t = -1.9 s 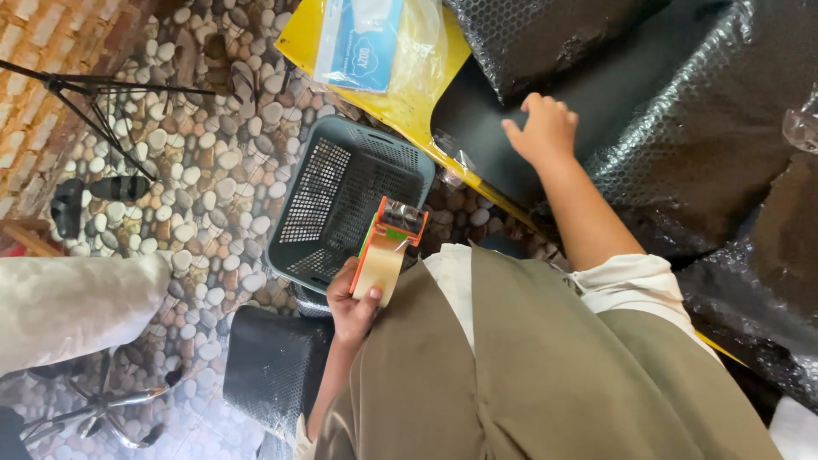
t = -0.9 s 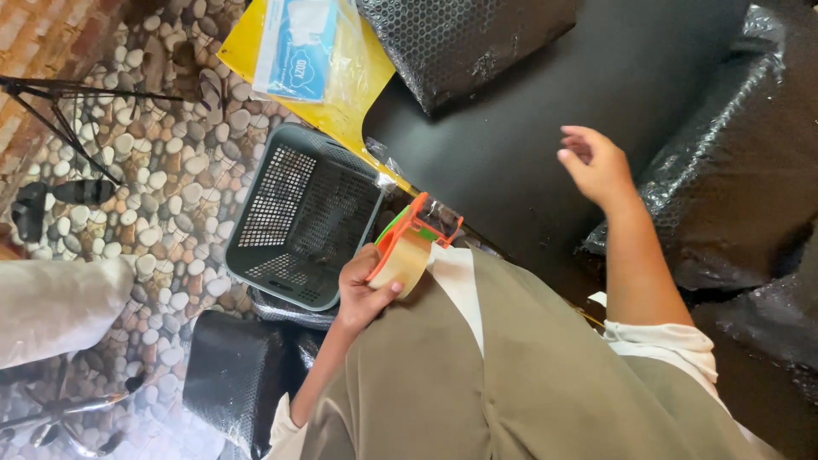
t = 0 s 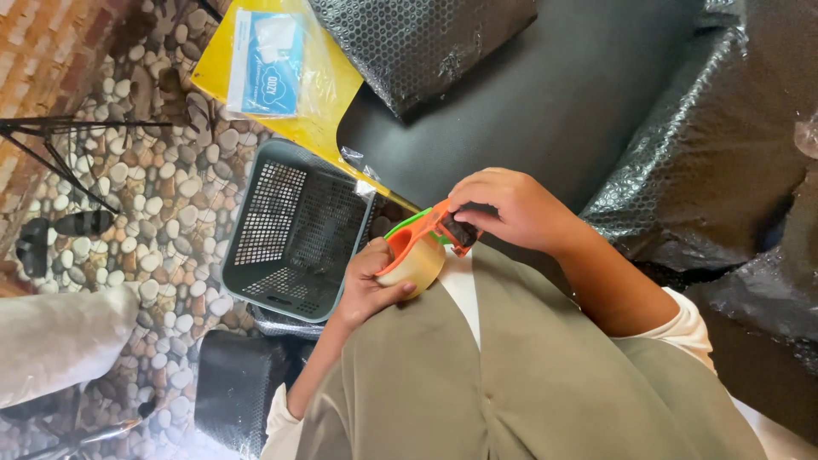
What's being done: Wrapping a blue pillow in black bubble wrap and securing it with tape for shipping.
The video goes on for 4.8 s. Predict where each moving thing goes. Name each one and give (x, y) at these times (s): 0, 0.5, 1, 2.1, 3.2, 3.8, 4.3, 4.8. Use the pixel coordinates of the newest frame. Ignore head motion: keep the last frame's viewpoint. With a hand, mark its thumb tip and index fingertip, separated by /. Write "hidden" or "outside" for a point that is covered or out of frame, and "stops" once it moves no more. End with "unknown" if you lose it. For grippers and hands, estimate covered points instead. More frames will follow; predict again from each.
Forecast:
orange tape dispenser with tape roll: (421, 249) (420, 245) (416, 241) (416, 245) (405, 260) (370, 281) (321, 287) (308, 281)
clear tape strip: hidden hidden hidden hidden (481, 213) (427, 241) (375, 243) (393, 203)
left hand: (414, 286)/(387, 284) (408, 280)/(384, 279) (396, 271)/(380, 271) (413, 278)/(390, 277) (400, 300)/(369, 297) (366, 322)/(344, 328) (325, 325)/(307, 332) (303, 319)/(288, 323)
right hand: (458, 212)/(449, 209) (476, 208)/(463, 195) (473, 218)/(462, 199) (460, 219)/(459, 210) (497, 192)/(504, 181) (402, 226)/(407, 227) (359, 234)/(364, 234) (394, 194)/(395, 189)

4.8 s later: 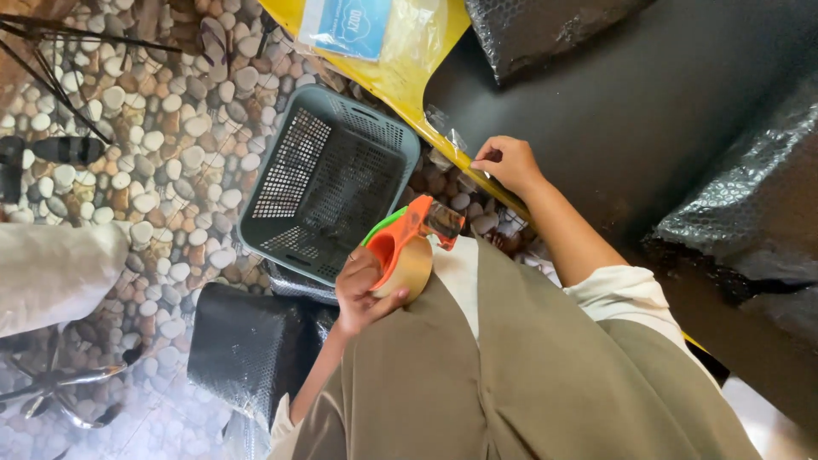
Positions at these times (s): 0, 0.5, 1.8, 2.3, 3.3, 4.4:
orange tape dispenser with tape roll: (409, 249) (400, 254) (519, 240) (537, 232) (510, 252) (468, 250)
clear tape strip: hidden hidden hidden (583, 235) (556, 202) (498, 212)
left hand: (406, 290)/(382, 292) (396, 292)/(373, 297) (512, 271)/(481, 270) (542, 266)/(496, 263) (494, 287)/(460, 282) (455, 273)/(435, 293)
right hand: (475, 166)/(478, 160) (469, 164)/(493, 141) (572, 214)/(573, 205) (590, 227)/(599, 218) (552, 180)/(560, 179) (490, 202)/(499, 204)

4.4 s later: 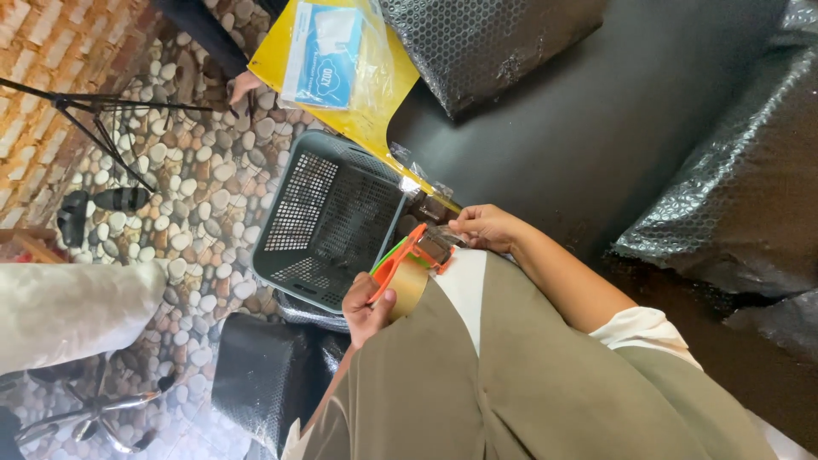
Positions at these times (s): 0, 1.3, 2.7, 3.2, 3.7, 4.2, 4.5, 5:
orange tape dispenser with tape roll: (409, 270) (372, 266) (440, 288) (483, 302) (497, 305) (512, 297) (511, 297) (492, 307)
clear tape strip: (455, 234) (433, 216) (467, 214) stops
clear tape strip: hidden hidden hidden hidden (549, 298) (578, 288) (598, 263) (520, 265)
left hand: (394, 291)/(381, 310) (349, 298)/(344, 307) (417, 311)/(408, 321) (471, 327)/(457, 331) (491, 319)/(469, 332) (522, 335)/(483, 331) (512, 331)/(476, 334) (492, 339)/(464, 346)
right hand: (449, 225)/(460, 227) (444, 218)/(449, 212) (482, 267)/(463, 242) (517, 271)/(518, 265) (553, 288)/(552, 285) (581, 271)/(584, 267) (602, 236)/(608, 234) (502, 251)/(505, 251)

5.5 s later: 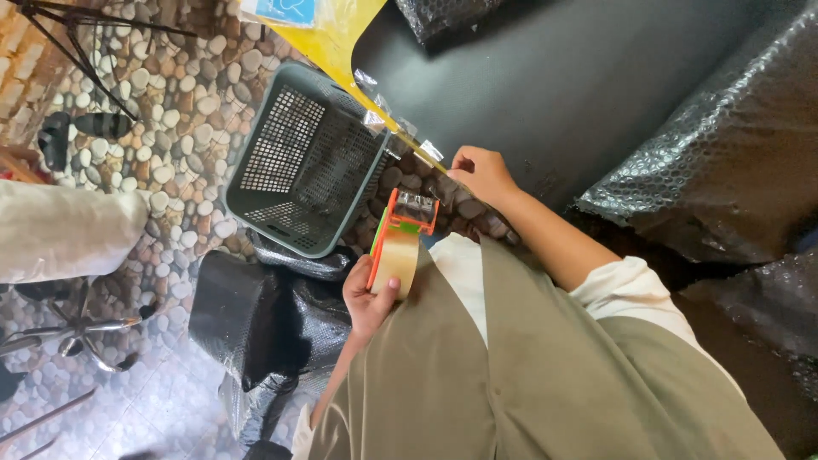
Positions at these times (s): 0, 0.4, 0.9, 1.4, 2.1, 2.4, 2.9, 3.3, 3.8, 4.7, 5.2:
orange tape dispenser with tape roll: (400, 244) (398, 245) (406, 251) (433, 246) (441, 236) (447, 242) (435, 241) (433, 236) (440, 247) (436, 262) (412, 247)
clear tape strip: hidden hidden hidden hidden hidden hidden (478, 232) (489, 237) (524, 190) (476, 215) (467, 199)
left hand: (398, 280)/(381, 290) (396, 281)/(381, 291) (403, 285)/(389, 292) (422, 279)/(412, 278) (446, 267)/(423, 274) (451, 263)/(428, 270) (439, 267)/(411, 269) (446, 266)/(408, 266) (441, 292)/(421, 282) (419, 302)/(407, 305) (400, 291)/(395, 295)
right hand: (449, 175)/(454, 170) (445, 174)/(458, 153) (459, 160)/(471, 142) (478, 211)/(457, 193) (493, 221)/(496, 218) (492, 225)/(493, 212) (490, 225)/(490, 218) (511, 226)/(510, 219) (544, 166)/(544, 159) (463, 212)/(467, 209) (468, 193)/(474, 185)

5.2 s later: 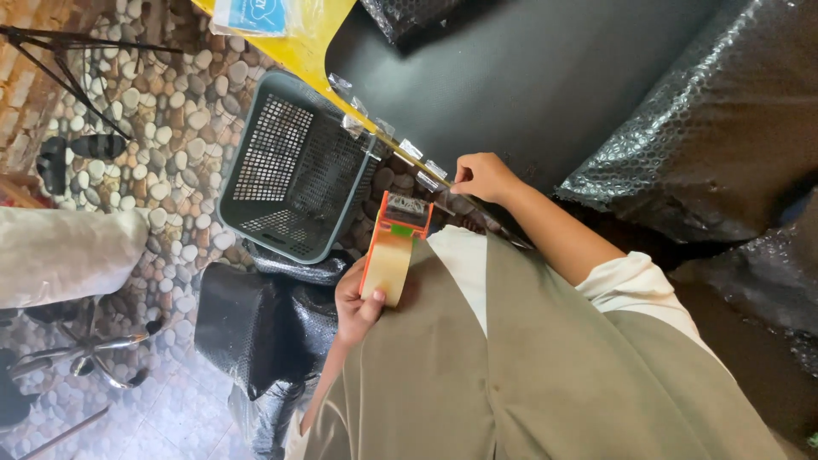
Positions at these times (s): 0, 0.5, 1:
orange tape dispenser with tape roll: (394, 248) (392, 246) (401, 175)
left hand: (382, 292)/(380, 297) (379, 282)/(377, 294) (400, 205)/(380, 201)
right hand: (452, 191)/(458, 183) (454, 186)/(477, 169) (495, 212)/(496, 204)

